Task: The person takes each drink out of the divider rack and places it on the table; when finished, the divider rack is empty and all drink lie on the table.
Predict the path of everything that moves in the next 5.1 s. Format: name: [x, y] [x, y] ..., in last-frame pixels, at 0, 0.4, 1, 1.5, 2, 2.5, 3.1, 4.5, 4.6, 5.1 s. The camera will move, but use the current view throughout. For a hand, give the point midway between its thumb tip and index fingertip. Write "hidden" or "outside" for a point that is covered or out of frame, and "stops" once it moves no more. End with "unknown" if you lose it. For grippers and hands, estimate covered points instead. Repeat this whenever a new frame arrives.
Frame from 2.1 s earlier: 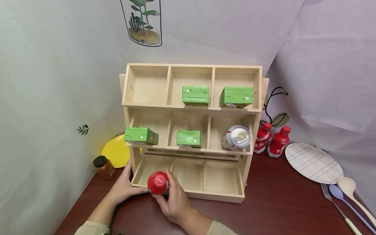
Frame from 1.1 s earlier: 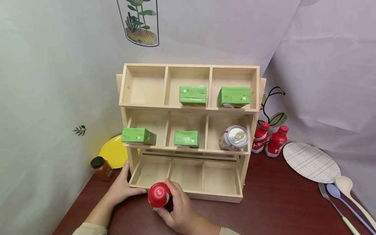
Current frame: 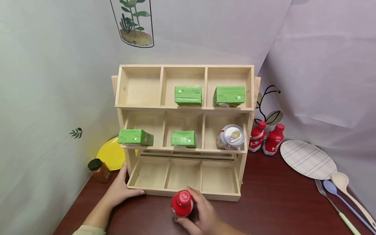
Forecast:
red plastic drink bottle: [182, 205] [194, 206] [205, 208] [223, 206] [234, 208] [247, 207] [264, 201] [265, 188] [265, 187] [262, 176]
right hand: [180, 206] [192, 208] [205, 210] [222, 209] [232, 211] [248, 210] [267, 206] [267, 195] [267, 195] [265, 182]

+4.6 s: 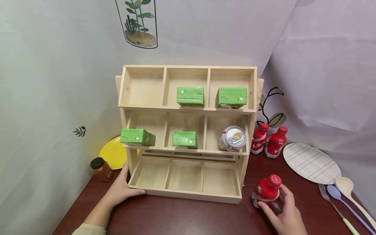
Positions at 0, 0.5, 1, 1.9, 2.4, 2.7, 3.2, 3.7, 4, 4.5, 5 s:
red plastic drink bottle: [267, 190] [263, 178] [262, 169] [261, 160] [261, 153] [261, 149] [262, 148] [262, 148] [262, 147] [262, 144] [262, 144]
right hand: [268, 197] [267, 184] [264, 175] [263, 165] [264, 158] [265, 155] [265, 153] [264, 154] [263, 153] [270, 150] [263, 145]

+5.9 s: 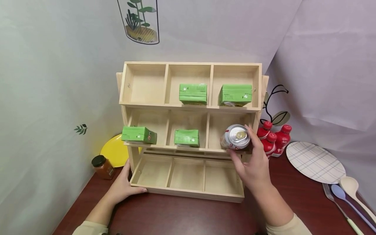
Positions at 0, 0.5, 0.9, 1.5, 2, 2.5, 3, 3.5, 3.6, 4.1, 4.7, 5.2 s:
silver Diet Coke can: [236, 138] [240, 139] [239, 141] [240, 142] [242, 142] [253, 140] [278, 133] [303, 128] [305, 127] [308, 130] [301, 140] [294, 146]
right hand: [237, 142] [241, 142] [239, 143] [241, 143] [245, 144] [256, 142] [282, 137] [307, 130] [310, 128] [315, 127] [302, 136] [295, 141]

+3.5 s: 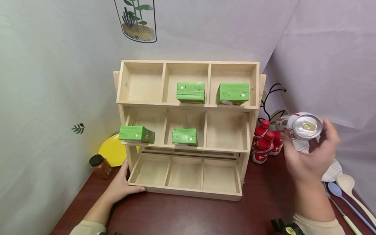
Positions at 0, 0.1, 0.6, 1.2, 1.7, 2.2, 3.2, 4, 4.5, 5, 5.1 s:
silver Diet Coke can: hidden hidden hidden [300, 138] [292, 143] [286, 150] [283, 152] [284, 154] stops
right hand: [304, 128] [307, 127] [311, 125] [299, 135] [292, 140] [288, 147] [283, 150] [297, 137] [303, 129] [270, 138] [260, 142]

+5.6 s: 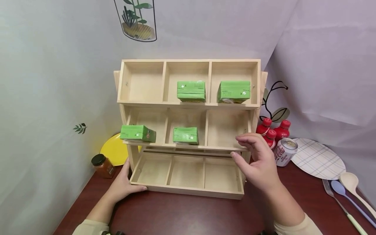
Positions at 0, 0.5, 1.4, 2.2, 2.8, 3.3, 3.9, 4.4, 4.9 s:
green juice carton: [186, 136] [186, 136] [186, 136] [189, 140] [195, 142] [198, 144] [207, 148] [218, 151] [249, 143]
right hand: [235, 148] [223, 148] [188, 143] [193, 145] [201, 146] [205, 149] [219, 153] [234, 155] [265, 147]

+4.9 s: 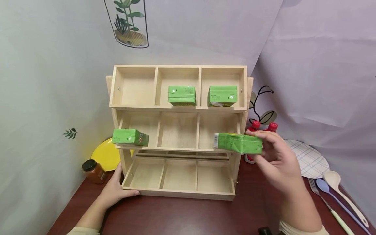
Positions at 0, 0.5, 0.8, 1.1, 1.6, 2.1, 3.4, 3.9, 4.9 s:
green juice carton: [238, 144] [265, 138] [265, 139] [269, 140] [265, 145] [260, 154] [257, 164] [254, 168] [254, 168]
right hand: [252, 147] [279, 141] [280, 141] [284, 142] [275, 144] [268, 149] [263, 161] [263, 156] [242, 155]

